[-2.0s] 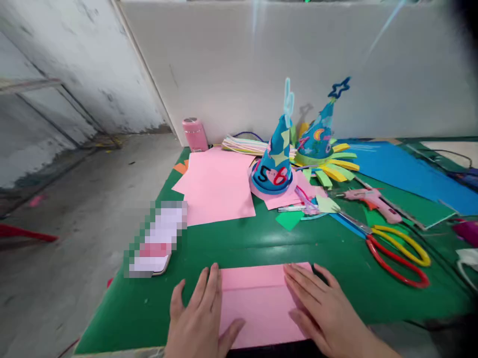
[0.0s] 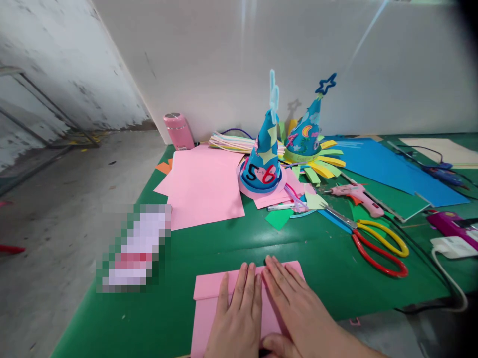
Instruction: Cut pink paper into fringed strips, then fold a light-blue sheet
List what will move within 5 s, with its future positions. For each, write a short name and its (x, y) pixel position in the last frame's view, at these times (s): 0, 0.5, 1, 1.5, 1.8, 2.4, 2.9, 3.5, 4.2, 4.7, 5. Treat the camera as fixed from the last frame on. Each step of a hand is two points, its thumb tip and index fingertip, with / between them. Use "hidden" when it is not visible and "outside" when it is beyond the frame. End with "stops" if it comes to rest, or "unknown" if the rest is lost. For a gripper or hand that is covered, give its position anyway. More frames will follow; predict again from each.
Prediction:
folded pink paper sheet: (252, 308) (252, 310) (254, 315) (258, 316) (267, 226) (255, 263) (256, 266) (258, 262) (259, 261) (258, 265) (257, 266)
left hand: (265, 321)/(261, 279) (240, 333)/(221, 279) (226, 302)/(219, 286) (232, 293)/(233, 260) (247, 230)/(243, 243) (244, 301)/(252, 282) (239, 288)/(244, 288) (239, 270)/(238, 267) (242, 266)/(234, 263) (236, 286)/(224, 294) (236, 275)/(224, 290)
right hand: (269, 342)/(264, 275) (290, 326)/(284, 268) (284, 282)/(273, 258) (277, 288)/(280, 280) (288, 223)/(287, 225) (287, 279)/(272, 271) (290, 283)/(278, 279) (286, 263)/(276, 249) (286, 262)/(279, 241) (292, 274)/(285, 264) (292, 269)/(295, 277)

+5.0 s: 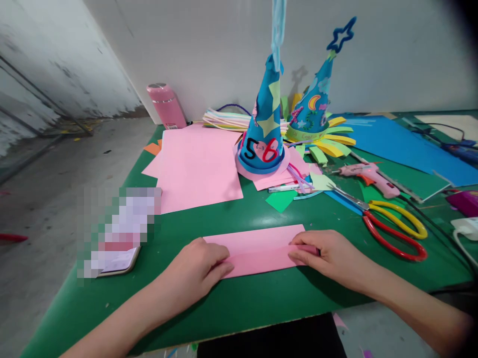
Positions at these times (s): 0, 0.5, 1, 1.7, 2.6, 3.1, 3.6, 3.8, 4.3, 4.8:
folded pink paper sheet: (255, 251) (256, 252) (255, 253) (256, 251) (258, 249) (262, 240) (259, 246) stops
left hand: (231, 261)/(217, 277) (229, 263)/(219, 265) (229, 258)/(217, 262) (229, 256)/(215, 261) (261, 267)/(276, 248) (262, 253)/(275, 244) (258, 259)/(272, 244) (256, 264)/(272, 247) (260, 265)/(273, 247) (260, 265)/(272, 250)
right hand: (295, 254)/(298, 262) (294, 253)/(289, 242) (293, 251)/(285, 238) (293, 251)/(287, 230) (291, 238)/(283, 224) (294, 231)/(294, 233) (295, 234)/(291, 235) (298, 241)/(292, 239) (298, 242)/(289, 230) (300, 243)/(289, 229)

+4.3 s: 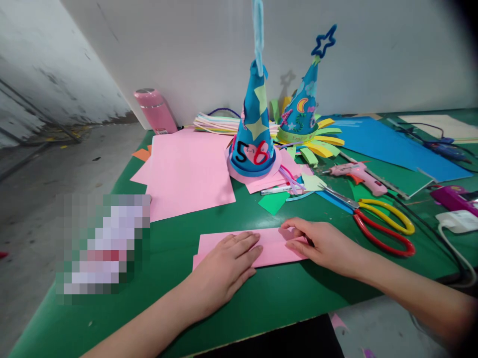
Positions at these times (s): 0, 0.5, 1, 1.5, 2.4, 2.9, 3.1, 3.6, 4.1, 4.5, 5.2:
folded pink paper sheet: (252, 251) (252, 250) (253, 248) (252, 250) (252, 252) (251, 252) (250, 252) (251, 255) (247, 250) (255, 252) (245, 282)
left hand: (254, 271)/(267, 251) (253, 271)/(265, 255) (257, 299)/(266, 254) (259, 309)/(271, 262) (186, 316)/(187, 285) (266, 339)/(264, 269) (263, 339)/(262, 269) (262, 336)/(265, 269) (257, 272)/(256, 253) (250, 243)/(233, 265) (247, 258)/(232, 277)
right hand: (291, 244)/(283, 233) (293, 245)/(283, 232) (295, 260)/(281, 249) (280, 302)/(266, 265) (282, 299)/(266, 269) (282, 301)/(267, 270) (292, 293)/(279, 266) (321, 274)/(307, 252) (301, 246)/(289, 241) (290, 238)/(275, 216) (277, 238)/(281, 249)

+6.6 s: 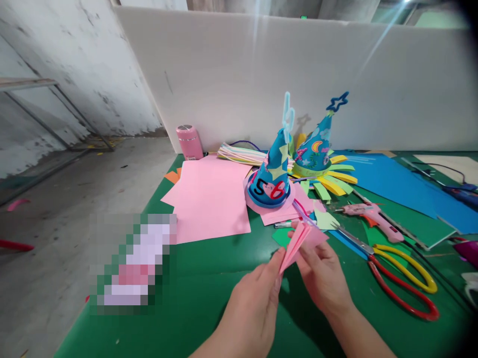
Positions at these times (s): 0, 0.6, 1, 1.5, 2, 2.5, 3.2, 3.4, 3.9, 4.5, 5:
folded pink paper sheet: (290, 259) (286, 289) (286, 296) (286, 300) (287, 296) (295, 287) (300, 299) (300, 302) (297, 307) (294, 311) (293, 310)
left hand: (281, 282)/(287, 254) (287, 260)/(283, 280) (288, 260)/(285, 283) (283, 262)/(282, 286) (287, 262)/(286, 288) (288, 259)/(300, 273) (295, 263)/(306, 278) (296, 264)/(308, 277) (294, 263)/(306, 278) (287, 263)/(291, 290) (286, 261)/(282, 292)
right hand: (299, 244)/(299, 231) (292, 245)/(291, 237) (290, 246)/(289, 242) (290, 250)/(290, 249) (292, 248)/(291, 249) (298, 255)/(297, 242) (294, 249)/(293, 258) (295, 250)/(297, 263) (294, 249)/(299, 263) stops

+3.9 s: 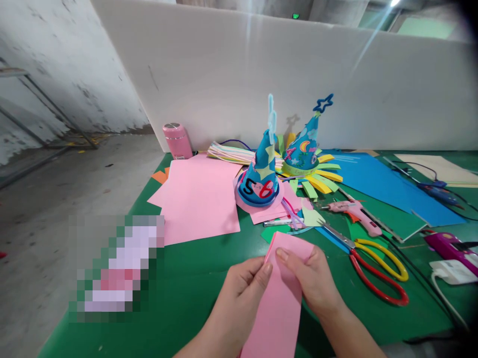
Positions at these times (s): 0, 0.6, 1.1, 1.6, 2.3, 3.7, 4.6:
folded pink paper sheet: (279, 303) (276, 307) (275, 307) (263, 312) outside outside (240, 300)
left hand: (277, 262)/(289, 276) (270, 262)/(274, 288) (270, 260)/(265, 290) (262, 271)/(250, 294) (259, 321)/(246, 336) (215, 341)/outside (266, 265)/(245, 270)
right hand: (278, 248)/(283, 261) (275, 251)/(280, 262) (275, 251)/(282, 265) (285, 253)/(284, 250) (278, 310)/(271, 320) (234, 330)/(235, 338) (267, 257)/(270, 266)

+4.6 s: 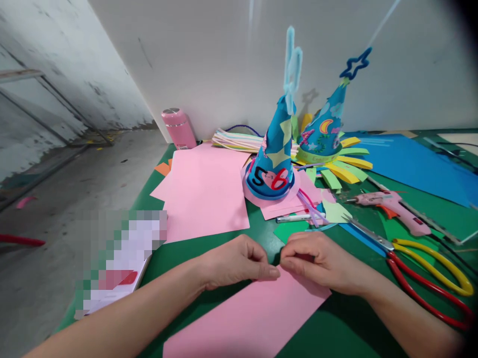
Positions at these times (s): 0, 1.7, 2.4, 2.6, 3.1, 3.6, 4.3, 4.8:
folded pink paper sheet: (250, 320) (243, 229) (247, 242) (248, 244) (250, 250) (249, 252) (247, 252) (246, 290)
left hand: (282, 276)/(255, 279) (255, 269)/(258, 244) (247, 244)/(252, 235) (245, 245)/(249, 234) (243, 245)/(248, 235) (243, 246)/(248, 236) (270, 305)/(278, 301) (263, 278)/(260, 306)
right hand: (283, 264)/(286, 274) (307, 229)/(301, 231) (280, 252)/(281, 265) (278, 254)/(279, 266) (277, 254)/(280, 272) (277, 254)/(281, 272) (282, 255)/(280, 267) (275, 288)/(272, 296)

